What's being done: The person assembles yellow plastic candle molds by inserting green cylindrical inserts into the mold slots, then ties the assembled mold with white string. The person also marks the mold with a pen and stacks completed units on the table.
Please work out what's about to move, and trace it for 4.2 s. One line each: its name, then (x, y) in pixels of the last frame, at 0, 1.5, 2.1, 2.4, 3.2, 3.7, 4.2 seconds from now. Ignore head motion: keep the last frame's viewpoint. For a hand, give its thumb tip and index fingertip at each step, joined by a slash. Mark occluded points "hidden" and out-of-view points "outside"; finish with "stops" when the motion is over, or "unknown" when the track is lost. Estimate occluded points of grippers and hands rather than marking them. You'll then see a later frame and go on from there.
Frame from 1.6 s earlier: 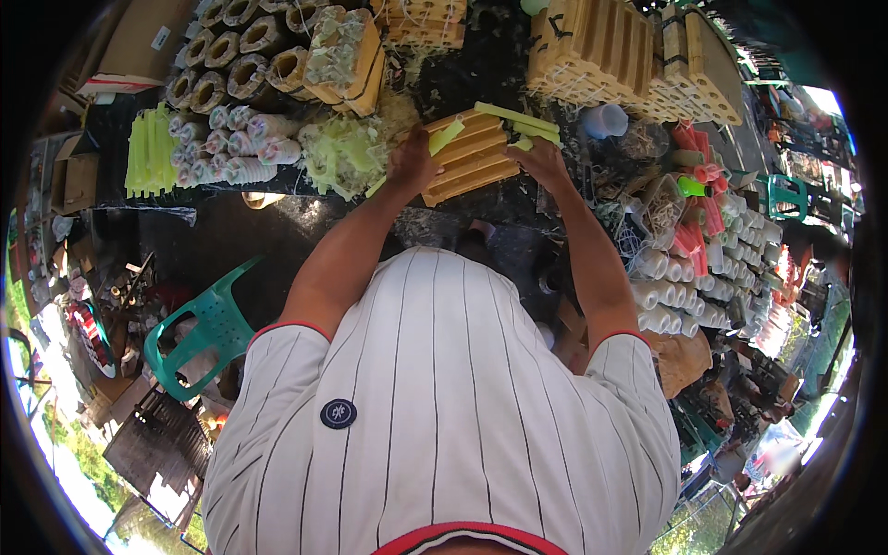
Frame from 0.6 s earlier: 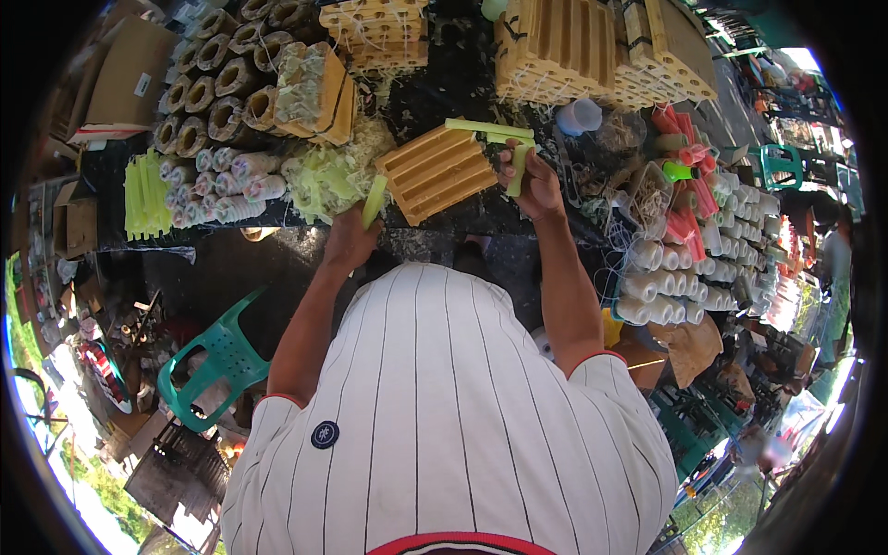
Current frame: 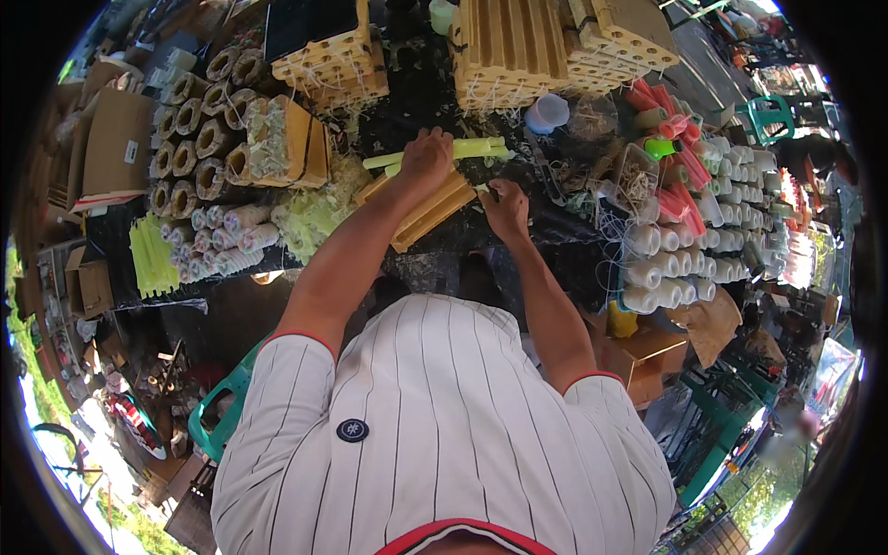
bunch of long green candles: (409, 158) (381, 236) (404, 212) (417, 198) (374, 210) (376, 190) (399, 175)
short green candle piece with wick: (484, 190) (488, 229) (484, 210) (457, 182) (393, 192) (392, 176) (425, 163)
short green candle piece: hidden (500, 225) hidden hidden (484, 186) (443, 211) (463, 205)
left hand: (441, 156)/(439, 147) (384, 250)/(400, 232) (405, 255)/(422, 217) (424, 235)/(442, 182) (395, 231)/(398, 188) (401, 200)/(396, 169) (430, 185)/(419, 157)
right hand: (479, 194)/(491, 183) (483, 193)/(469, 180) (496, 192)/(474, 181) (450, 190)/(447, 179) (484, 196)/(490, 180) (439, 222)/(432, 194) (454, 217)/(453, 192)

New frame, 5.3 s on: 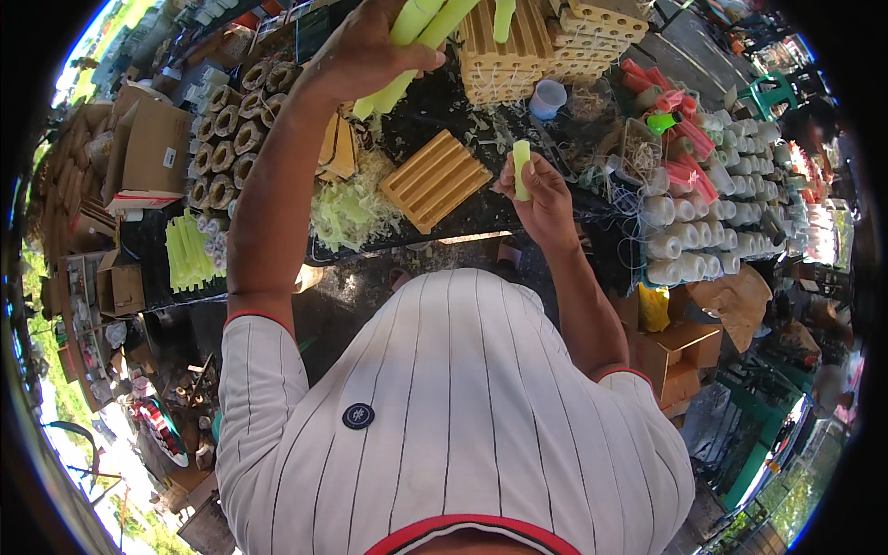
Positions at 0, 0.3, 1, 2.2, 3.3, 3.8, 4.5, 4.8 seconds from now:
bunch of long green candles: (413, 35) (392, 23) (369, 131) (310, 189) (409, 194) (441, 186) (419, 190) (396, 194)
short green candle piece with wick: (504, 18) (510, 26) (448, 105) hidden (434, 189) (466, 183) (431, 158) (379, 161)
short green candle piece: (522, 169) (514, 140) (488, 158) (508, 172) (508, 172) (508, 154) (644, 125) (640, 135)
knife: hidden hidden hidden (366, 126) (536, 137) (549, 146) (549, 146) (485, 140)
left hand: (436, 57)/(445, 26) (419, 24)/outside (387, 125)/(401, 96) (330, 207)/(317, 163) (417, 191)/(426, 179) (454, 178)/(462, 168) (438, 177)/(439, 168) (396, 167)/(397, 159)
right hand: (534, 166)/(513, 156) (523, 131)/(502, 119) (475, 139)/(461, 144) (382, 178)/(373, 134) (530, 165)/(531, 139) (503, 180)/(503, 157) (632, 130)/(640, 114) (489, 160)/(491, 138)

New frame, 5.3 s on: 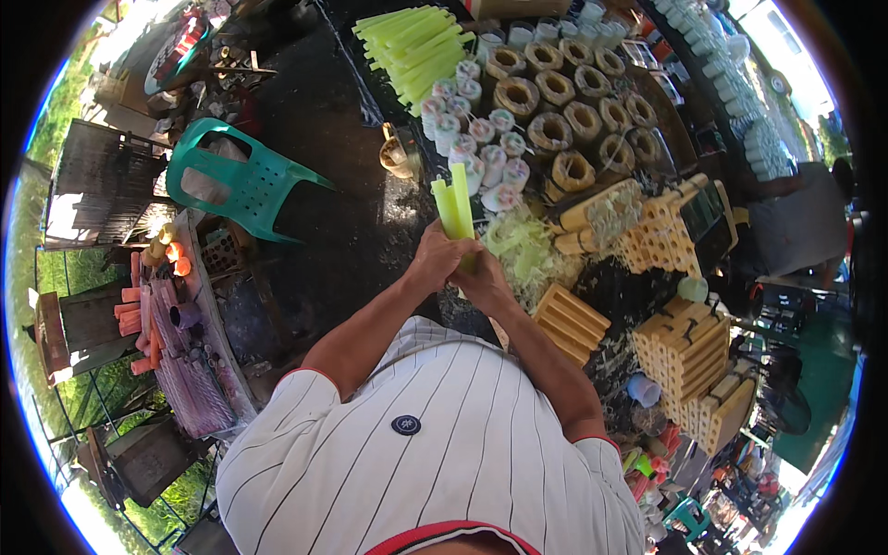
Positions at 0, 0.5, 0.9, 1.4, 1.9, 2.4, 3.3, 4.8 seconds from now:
yellow grooved mold plate: (566, 326) (566, 326) (566, 326) (566, 326) (563, 328) (554, 318) (586, 330) (581, 350)
bunch of long green candles: (455, 208) (365, 39) (400, 28) (400, 28) (400, 28) hidden hidden hidden
knife: (547, 325) (473, 267) hidden hidden hidden (613, 403) stops
left hand: (480, 242)/(471, 227) (370, 37)/(368, 26) (431, 47)/(418, 27) (400, 26)/(396, 5) (519, 331)/(519, 318) (539, 314)/(531, 303) (576, 343)/(603, 320) (561, 367)/(590, 326)
right hand: (448, 268)/(454, 250) (457, 304)/(470, 295) (461, 324)/(477, 322) (494, 351)/(501, 354) (574, 354)/(585, 357) (579, 338)/(584, 344) (594, 388)/(602, 392) (565, 372)/(584, 365)

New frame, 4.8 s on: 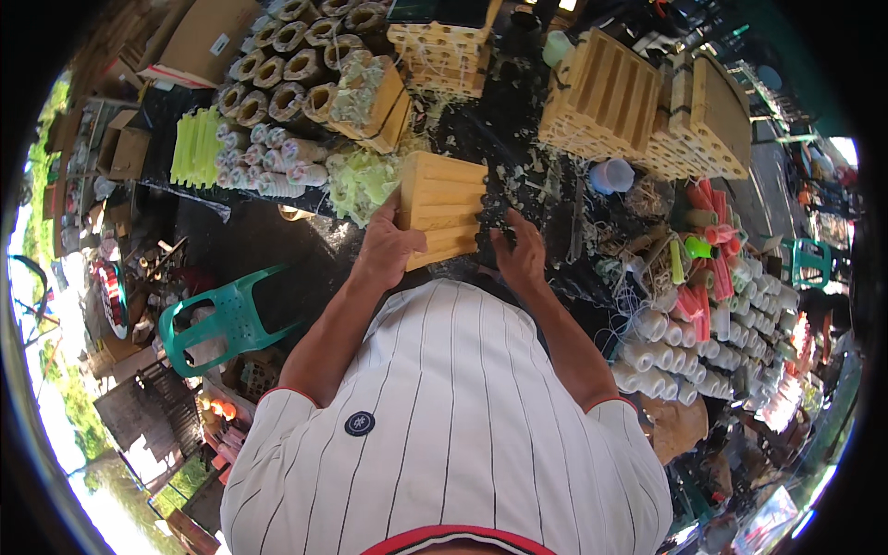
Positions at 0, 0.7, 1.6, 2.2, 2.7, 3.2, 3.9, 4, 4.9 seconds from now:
yellow grooved mold plate: (443, 208) (450, 189) (451, 228) (458, 226) (450, 225) (282, 216) (216, 173) (214, 172) (207, 158)
purple pen-like brush: hidden hidden hidden (676, 229) (538, 221) (495, 186) (306, 123) (284, 124) (275, 136)
left hand: (426, 241)/(428, 183) (420, 212)/(420, 159) (423, 258)/(414, 200) (431, 251)/(429, 193) (425, 268)/(420, 198) (281, 285)/(270, 220) (221, 233)/(235, 192) (218, 231)/(233, 192) (202, 209)/(217, 177)
right hand: (495, 233)/(509, 211) (493, 250)/(502, 229) (654, 229)/(655, 215) (701, 236)/(701, 235) (551, 214)/(547, 203) (496, 187)/(495, 182) (302, 127)/(311, 118) (278, 129)/(288, 122) (269, 136)/(278, 133)

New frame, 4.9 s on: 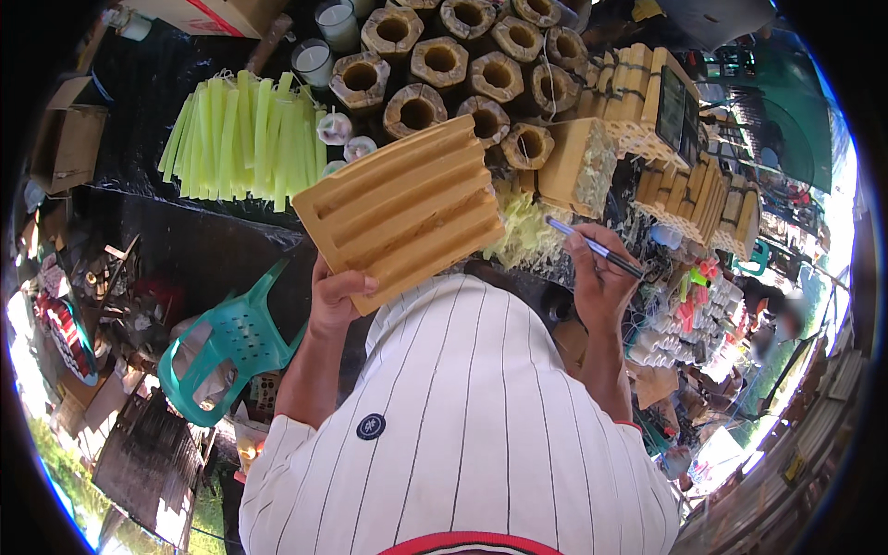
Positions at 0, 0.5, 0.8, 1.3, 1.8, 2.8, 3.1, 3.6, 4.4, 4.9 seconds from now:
yellow grooved mold plate: (402, 211) (517, 240) (587, 265) (622, 294) (609, 304) (624, 278) (635, 263) (652, 274) (664, 278) (671, 273)
purple pen-like brush: (594, 246) (636, 268) (665, 290) (686, 329) (649, 341) (654, 329) (677, 312) (692, 302) (690, 330) (697, 335)
left hand: (367, 285)/(367, 224) (487, 303)/(501, 251) (572, 319)/(586, 276) (615, 339)/(626, 305) (616, 316)/(613, 297) (641, 286)/(628, 262) (661, 277)/(640, 250) (673, 291)/(660, 265) (681, 290)/(671, 267) (692, 287)/(681, 257)
right hand: (574, 235)/(577, 230) (614, 253)/(618, 251) (644, 271)/(645, 269) (660, 305)/(662, 302) (628, 319)/(626, 314) (634, 311)/(634, 308) (658, 292)/(654, 289) (669, 283)/(663, 284) (668, 310)/(664, 307) (676, 310)/(674, 306)

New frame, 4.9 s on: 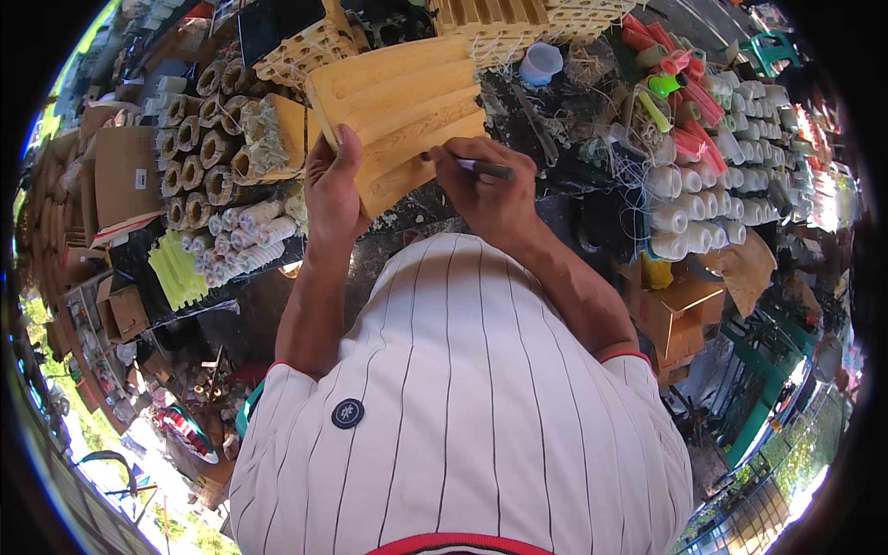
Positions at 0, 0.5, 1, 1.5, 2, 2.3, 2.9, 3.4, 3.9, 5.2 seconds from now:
yellow grooved mold plate: (400, 122) (410, 130) (455, 97) outside (450, 52) (466, 120) (427, 157) (454, 156) (441, 161) (441, 161)
purple pen-like brush: (472, 165) (571, 146) (556, 125) (573, 48) (555, 116) (561, 128) hidden hidden hidden hidden
white string: hidden hidden hidden hidden hidden hidden hidden (272, 148) (253, 100) (166, 228)
left hand: (343, 127)/(365, 100) (332, 140)/(359, 118) (380, 108)/(400, 88) (464, 1)/(467, 5) (408, 84)/(407, 70) (432, 155)/(432, 138) (415, 156)/(435, 154) (284, 161)/(279, 160) (252, 100)/(246, 108) (98, 161)/(91, 129)
right hand: (433, 161)/(436, 157) (547, 136)/(551, 125) (504, 156)/(511, 125) (539, 33)/(558, 16) (543, 134)/(541, 112) (502, 146)/(491, 131) (472, 147)/(479, 139) (487, 136)/(494, 141) (488, 158)/(502, 148) (132, 27)/(147, 21)

